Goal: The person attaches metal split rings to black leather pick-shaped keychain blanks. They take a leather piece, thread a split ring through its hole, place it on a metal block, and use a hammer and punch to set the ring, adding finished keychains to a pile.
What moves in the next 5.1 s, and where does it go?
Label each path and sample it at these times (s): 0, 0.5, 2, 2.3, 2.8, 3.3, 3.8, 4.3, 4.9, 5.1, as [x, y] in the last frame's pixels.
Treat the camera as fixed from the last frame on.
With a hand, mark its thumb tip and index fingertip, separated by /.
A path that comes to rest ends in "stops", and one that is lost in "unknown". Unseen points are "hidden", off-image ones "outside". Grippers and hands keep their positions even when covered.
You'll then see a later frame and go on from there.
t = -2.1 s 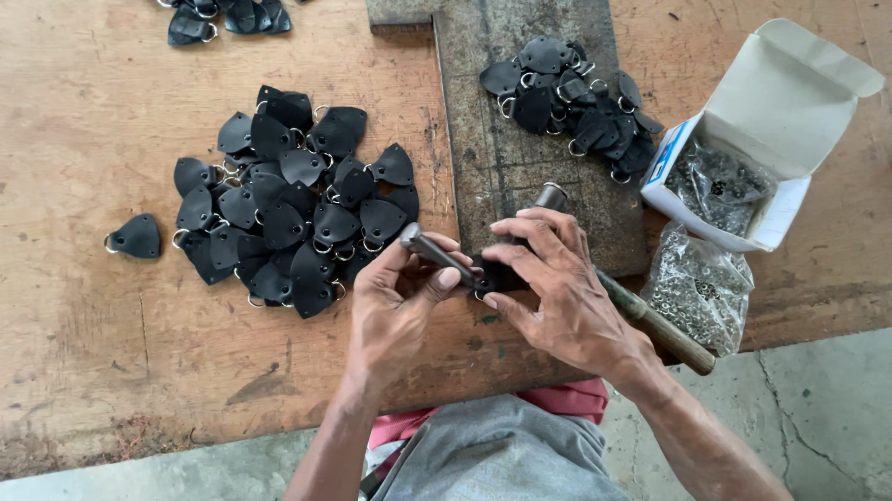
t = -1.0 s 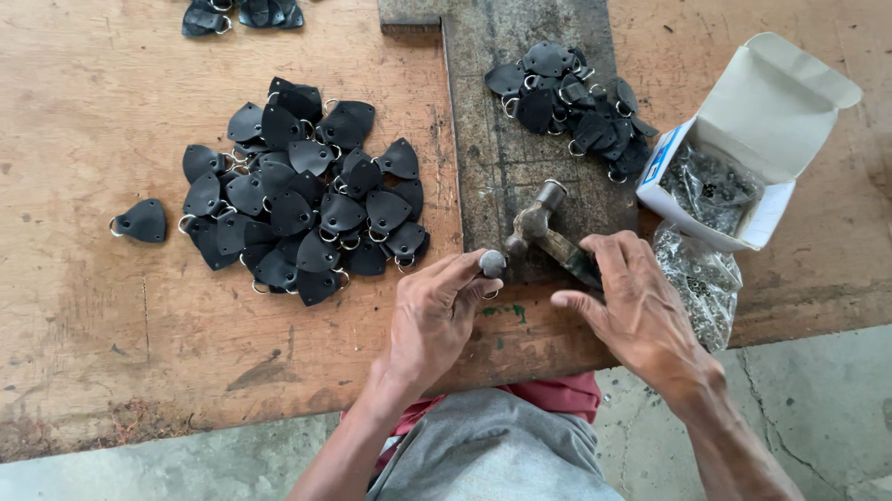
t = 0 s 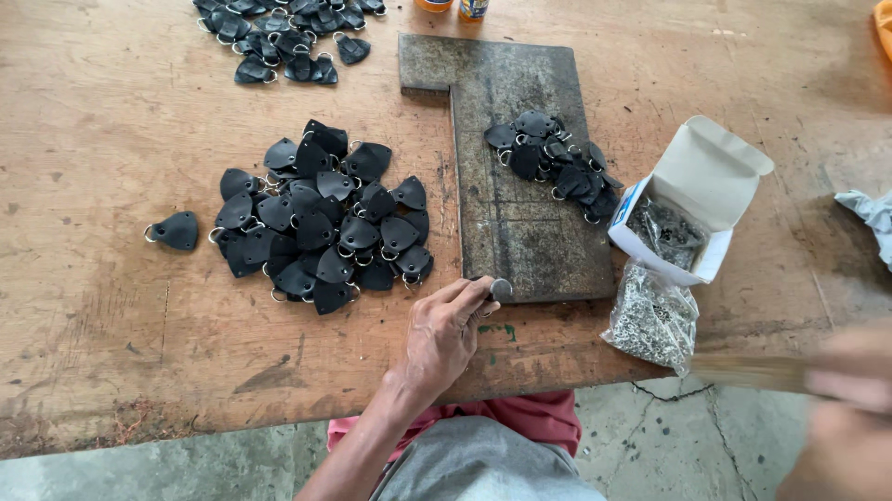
ball-peen hammer: [787, 373] [591, 302] [572, 339] stops
metal punch: [499, 291] [447, 276] [483, 226] [485, 229] [500, 199] [498, 232] [496, 272] [526, 357] [538, 352] [540, 341]
black leather piece with ring: hidden hidden [545, 149] [545, 149] [545, 149] [542, 147] [570, 302] [605, 360] [611, 350] [609, 343]
small bunch of black leather pieces: [555, 163] [555, 163] [545, 199] [547, 206] stops
left hand: [490, 305]/[497, 282] [468, 287]/[458, 273] [474, 231]/[496, 187] [480, 224]/[497, 184] [502, 194]/[502, 180] [529, 148]/[518, 150] [540, 296]/[540, 285] [542, 361]/[569, 353] [550, 355]/[586, 334] [560, 346]/[584, 326]
right hand: [861, 409]/[819, 347] [569, 319]/[572, 266] [502, 243]/[530, 207] [580, 218]/[577, 180] [603, 264]/[588, 231] [630, 351]/[623, 345] [617, 348]/[616, 342] [619, 366]/[611, 352] [584, 372]/[607, 331] [597, 367]/[611, 328]

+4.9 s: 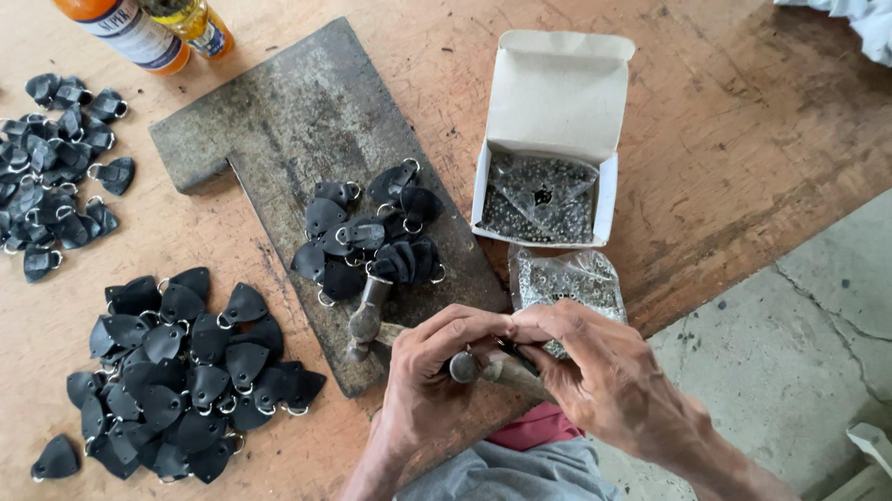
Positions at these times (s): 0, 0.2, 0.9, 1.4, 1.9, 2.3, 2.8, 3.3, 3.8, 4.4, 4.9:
ball-peen hammer: [474, 362] [474, 362] [474, 362] [474, 362] [474, 362] [474, 362] [474, 362] [474, 362] [474, 362] [474, 362] [498, 316]
metal punch: [463, 367] [464, 351] [420, 307] [425, 295] [431, 297] [431, 290] [429, 291] [430, 292] [445, 346] [389, 401] [379, 396]
black leather piece with ring: [516, 354] [518, 340] [484, 277] [483, 265] [486, 262] [485, 255] [488, 254] [485, 254] [504, 307] [420, 366] [414, 352]
left hand: [484, 356]/[504, 326] [493, 340]/[503, 314] [475, 301]/[473, 290] [481, 292]/[478, 283] [487, 293]/[487, 282] [482, 283]/[483, 272] [478, 279]/[480, 270] [479, 285]/[483, 273] [498, 340]/[490, 317] [425, 375]/[415, 380] [415, 370]/[415, 366]
right hand: [523, 362]/[522, 315] [540, 346]/[535, 301] [559, 207]/[558, 204] [516, 272]/[507, 271] [499, 283]/[492, 274] [494, 264]/[502, 256] [564, 193]/[562, 188] [498, 277]/[489, 269] [514, 322]/[518, 300] [460, 350]/[462, 288] [487, 320]/[477, 280]

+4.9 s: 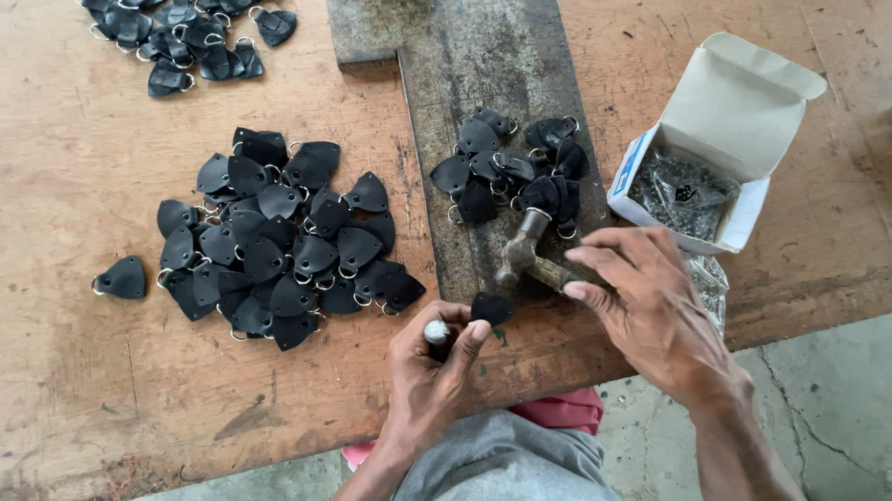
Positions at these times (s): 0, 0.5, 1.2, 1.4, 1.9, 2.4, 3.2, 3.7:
ball-peen hammer: [602, 296] [609, 306] [609, 306] [609, 306] [609, 306] [609, 306] [612, 278] outside
metal punch: [438, 340] [416, 337] [406, 295] [412, 288] [449, 282] [464, 300] [483, 276] [493, 260]
black leather piece with ring: [491, 308] [474, 292] [475, 299] [479, 298] [481, 300] [485, 300] [488, 289] hidden
left hand: [484, 325]/[478, 323] [443, 339]/[438, 306] [411, 302]/[405, 283] [429, 299]/[429, 276] [465, 299]/[459, 285] [463, 314]/[469, 286] [477, 288]/[477, 262] [486, 276]/[482, 251]
right hand: [567, 301]/[566, 262] [464, 279]/[471, 259] [482, 325]/[469, 261] [477, 327]/[471, 260] [480, 325]/[467, 259] [486, 324]/[469, 257] [571, 280]/[585, 239] outside/[825, 260]

